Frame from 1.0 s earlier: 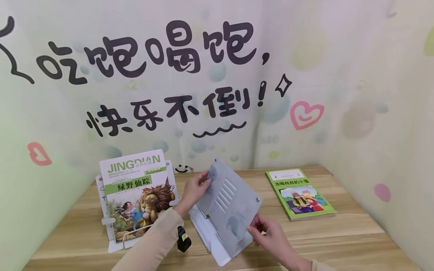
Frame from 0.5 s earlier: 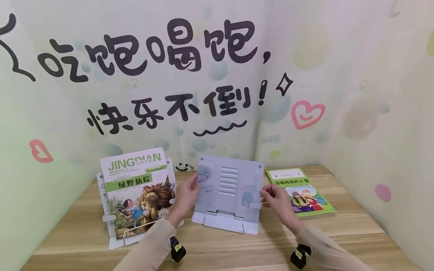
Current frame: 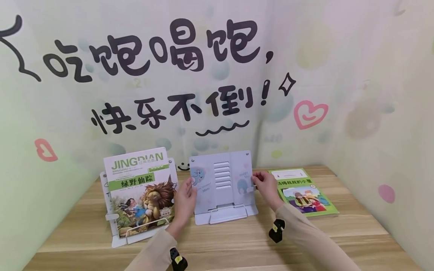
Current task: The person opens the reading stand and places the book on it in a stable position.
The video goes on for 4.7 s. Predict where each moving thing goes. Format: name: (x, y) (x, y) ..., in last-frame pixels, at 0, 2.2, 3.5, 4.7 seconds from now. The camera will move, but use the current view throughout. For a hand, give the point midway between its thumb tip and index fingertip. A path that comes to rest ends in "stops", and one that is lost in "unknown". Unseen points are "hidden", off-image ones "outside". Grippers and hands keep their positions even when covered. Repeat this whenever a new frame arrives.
small green illustrated book: (303, 193) hidden (281, 182) (220, 164)
left hand: (193, 182) (268, 209) (260, 199) (201, 178)

